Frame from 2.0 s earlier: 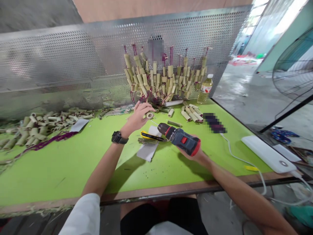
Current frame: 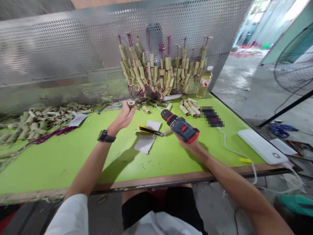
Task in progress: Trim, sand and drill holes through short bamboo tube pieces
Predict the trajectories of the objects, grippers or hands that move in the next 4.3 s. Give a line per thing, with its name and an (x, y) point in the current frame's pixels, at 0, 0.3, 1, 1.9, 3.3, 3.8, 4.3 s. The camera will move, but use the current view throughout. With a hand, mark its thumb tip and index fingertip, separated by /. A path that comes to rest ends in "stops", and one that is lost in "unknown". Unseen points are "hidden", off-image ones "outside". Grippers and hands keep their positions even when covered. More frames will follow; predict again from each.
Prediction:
red and dark blue cordless drill: (182, 128) (183, 125) (192, 113) (190, 116) stops
short olive-green bamboo tube: (131, 104) (115, 125) (116, 135) (121, 134) stops
short pale bamboo tube: (146, 109) (146, 109) (146, 109) (146, 109) hidden (143, 111) (142, 115)
slender pale bamboo tube: hidden (130, 112) (130, 112) (129, 111) hidden (147, 114) (147, 114)
left hand: (137, 108)/(133, 108) (117, 126)/(116, 126) (122, 137)/(118, 137) (136, 108)/(128, 110) unknown
right hand: (173, 136)/(177, 136) (172, 132)/(175, 130) (180, 117)/(182, 120) (177, 119)/(180, 122) stops

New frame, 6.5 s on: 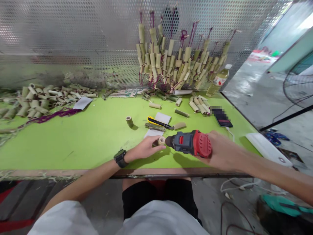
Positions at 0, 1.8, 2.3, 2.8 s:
red and dark blue cordless drill: (190, 143) hidden (173, 129) (168, 136)
short pale bamboo tube: (161, 141) (161, 145) (160, 145) (155, 147)

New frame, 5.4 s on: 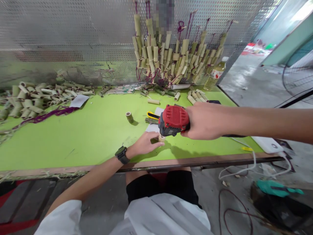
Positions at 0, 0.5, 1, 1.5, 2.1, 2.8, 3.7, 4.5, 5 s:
red and dark blue cordless drill: (175, 120) (174, 119) (173, 123) (173, 126) (174, 124) (173, 129) (178, 130) (182, 129) (183, 112)
short pale bamboo tube: (160, 138) (160, 139) (158, 140) (158, 140) (158, 140) (157, 140) (158, 139) (156, 127) (154, 109)
left hand: (164, 143)/(161, 143) (164, 143)/(160, 143) (164, 143)/(160, 143) (165, 143)/(161, 144) (165, 144)/(160, 144) (164, 142)/(161, 142) (161, 139)/(161, 141) (155, 129)/(157, 124) (153, 109)/(157, 109)
right hand: (183, 134)/(184, 129) (186, 134)/(187, 129) (187, 136)/(188, 133) (188, 138)/(190, 134) (185, 137)/(189, 134) (186, 139)/(187, 134) (190, 141)/(196, 141) (184, 138)/(186, 137) (174, 121)/(174, 118)

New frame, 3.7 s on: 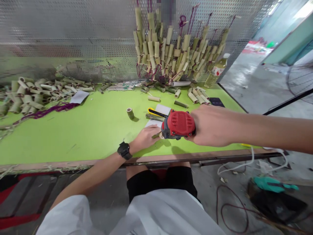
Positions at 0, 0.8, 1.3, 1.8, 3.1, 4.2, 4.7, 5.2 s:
red and dark blue cordless drill: (179, 125) (183, 125) (184, 109) (194, 105) (194, 106) (197, 104) (186, 113) (187, 112)
short pale bamboo tube: (158, 135) (157, 123) (155, 105) hidden (165, 98) (166, 90) stops
left hand: (162, 135)/(161, 137) (155, 125)/(158, 120) (154, 105)/(158, 105) (163, 95)/(165, 95) (161, 98)/(162, 97) (168, 91)/(169, 90) (174, 90)/(166, 89) (173, 89)/(166, 93)
right hand: (191, 135)/(197, 136) (185, 134)/(187, 132) (175, 117)/(174, 115) (184, 113)/(184, 115) (183, 116)/(186, 120) (185, 110)/(185, 114) (178, 119)/(179, 120) unknown

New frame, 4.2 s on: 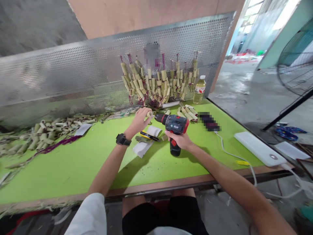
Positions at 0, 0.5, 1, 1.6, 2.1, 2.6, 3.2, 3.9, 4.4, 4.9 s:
red and dark blue cordless drill: (175, 125) (169, 134) (170, 133) (171, 131) (171, 130) (177, 125) (174, 125) stops
left hand: (151, 116)/(152, 114) (155, 114)/(147, 115) (154, 114)/(149, 118) (153, 113)/(150, 118) (152, 118)/(151, 116) (150, 117)/(152, 115) (153, 116)/(152, 118) (151, 115)/(154, 115) (151, 117)/(154, 114) (157, 117)/(151, 121)
right hand: (164, 132)/(167, 136) (162, 141)/(163, 142) unknown

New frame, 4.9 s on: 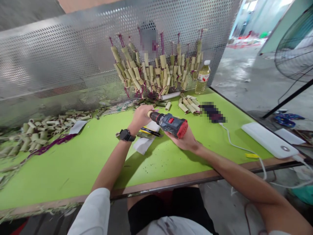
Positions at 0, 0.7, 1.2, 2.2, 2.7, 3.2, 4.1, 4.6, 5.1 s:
red and dark blue cordless drill: (176, 122) (173, 123) (176, 122) (172, 128) (173, 128) (178, 122) (174, 123) stops
left hand: (158, 110)/(151, 115) (153, 105)/(149, 115) (154, 106)/(148, 114) (156, 109)/(149, 114) (156, 109)/(150, 112) (148, 109)/(153, 105) (151, 114)/(150, 116) (153, 111)/(147, 118) (148, 117)/(147, 120)

